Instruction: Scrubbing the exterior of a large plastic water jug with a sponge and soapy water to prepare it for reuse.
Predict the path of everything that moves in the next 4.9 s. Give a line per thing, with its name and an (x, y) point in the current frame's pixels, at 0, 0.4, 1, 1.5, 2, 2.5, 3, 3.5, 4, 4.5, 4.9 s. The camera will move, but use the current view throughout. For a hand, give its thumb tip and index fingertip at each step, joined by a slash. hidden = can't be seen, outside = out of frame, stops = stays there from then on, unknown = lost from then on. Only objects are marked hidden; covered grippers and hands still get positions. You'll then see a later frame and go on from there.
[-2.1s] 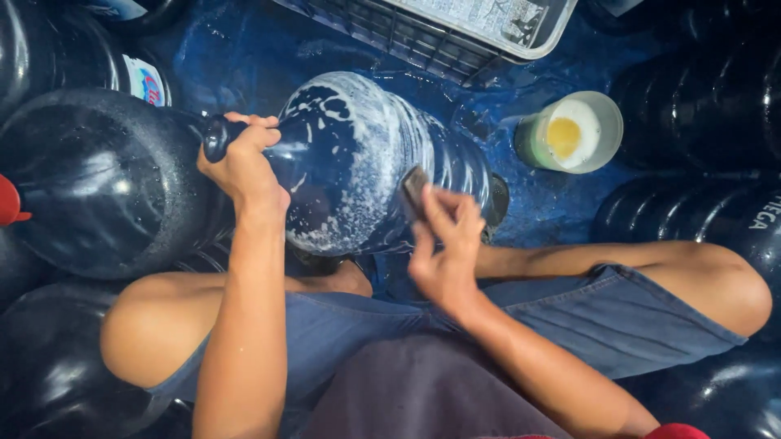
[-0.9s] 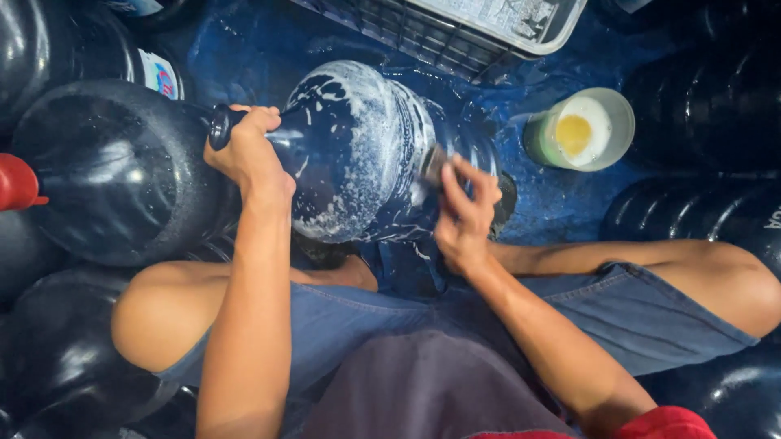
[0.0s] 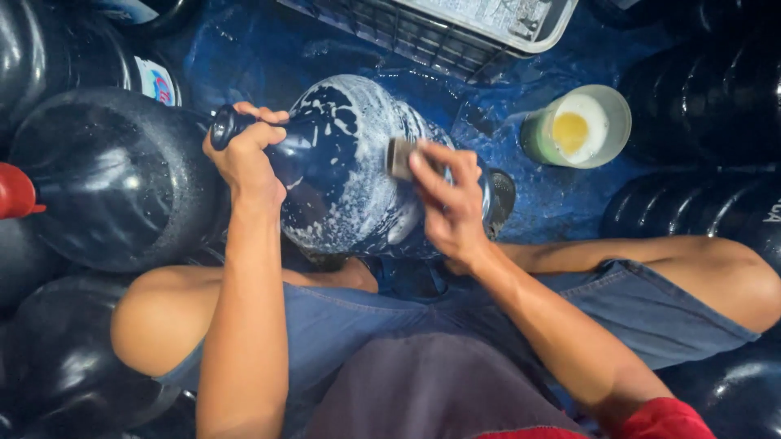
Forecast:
soapy blue plastic water jug: (364, 166) (362, 180) (364, 183) (362, 184) (366, 156) (365, 156) (361, 154) (365, 161) (366, 163) (375, 171) (366, 170)
small dark scrubbing sponge: (402, 159) (425, 152) (412, 122) (578, 105) (565, 103) (431, 129) (417, 155) (423, 121) (421, 139) (403, 87) (433, 160)
left hand: (283, 137)/(257, 119) (290, 153)/(267, 128) (292, 162)/(271, 130) (286, 139)/(254, 124) (298, 133)/(259, 114) (304, 139)/(272, 122) (269, 131)/(248, 107) (291, 141)/(264, 119) (296, 146)/(270, 118) (302, 155)/(291, 122) (302, 153)/(276, 126)
right hand: (419, 178)/(406, 161) (438, 175)/(431, 148) (423, 151)/(417, 114) (568, 114)/(582, 107) (570, 122)/(571, 105) (428, 154)/(437, 123) (432, 202)/(420, 160) (438, 147)/(424, 117) (428, 177)/(423, 142) (413, 88)/(400, 89) (448, 189)/(432, 158)

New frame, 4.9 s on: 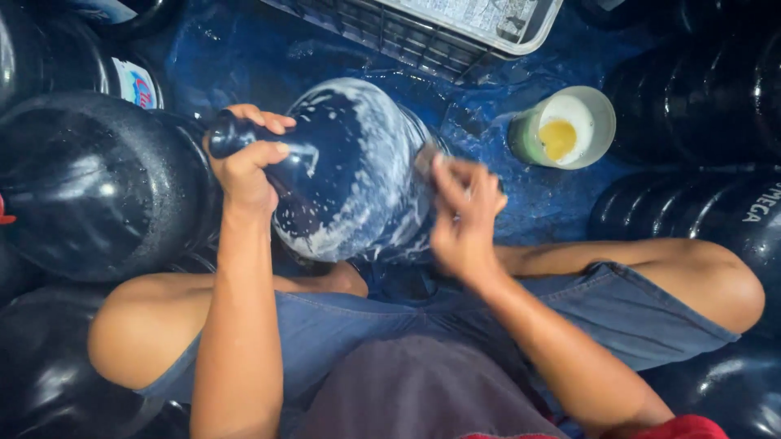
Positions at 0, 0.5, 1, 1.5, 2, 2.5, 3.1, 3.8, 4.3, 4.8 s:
soapy blue plastic water jug: (356, 172) (365, 170) (361, 169) (357, 168) (357, 167) (357, 170) (357, 164) (372, 158) stops
small dark scrubbing sponge: (426, 162) (424, 115) (411, 162) (404, 158) (410, 166) (397, 146) (415, 181) (415, 195) (417, 119) (435, 134)
left hand: (288, 154)/(260, 126) (286, 151)/(258, 120) (272, 128)/(232, 123) (264, 124)/(222, 121) (269, 124)/(231, 119) (263, 122)/(227, 119) (249, 115)/(202, 124) (267, 115)/(241, 123) (276, 116)/(253, 122) (265, 108)/(228, 115)
right hand: (441, 192)/(425, 161) (441, 138)/(429, 104) (406, 185)/(418, 146) (389, 185)/(406, 150) (418, 193)/(414, 163) (413, 171)/(404, 145) (432, 203)/(419, 187) (429, 211)/(414, 197) (419, 135)/(423, 112) (438, 164)/(439, 132)

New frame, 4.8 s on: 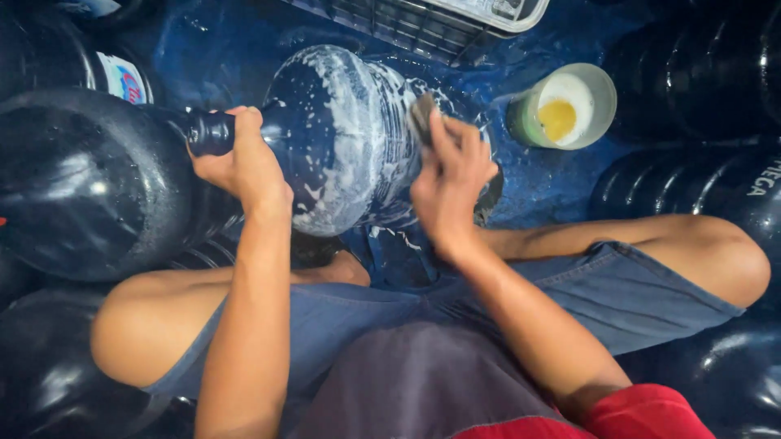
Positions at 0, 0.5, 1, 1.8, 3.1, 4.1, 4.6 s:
soapy blue plastic water jug: (360, 143) (353, 140) (353, 148) (347, 154) (353, 168) (362, 157) (345, 127)
small dark scrubbing sponge: (422, 118) (394, 135) (412, 165) (402, 166) (408, 167) (568, 91) (551, 90)
left hand: (250, 100)/(212, 109) (247, 101)/(210, 103) (253, 110)/(212, 109) (259, 112)/(230, 104) (280, 133)/(250, 110) (234, 126)/(217, 113) (218, 107)/(189, 117)
right hand: (427, 149)/(426, 116) (412, 158)/(396, 134) (429, 185)/(410, 167) (419, 189)/(403, 167) (400, 192)/(409, 153) (567, 111)/(572, 97) (557, 108)/(553, 91)

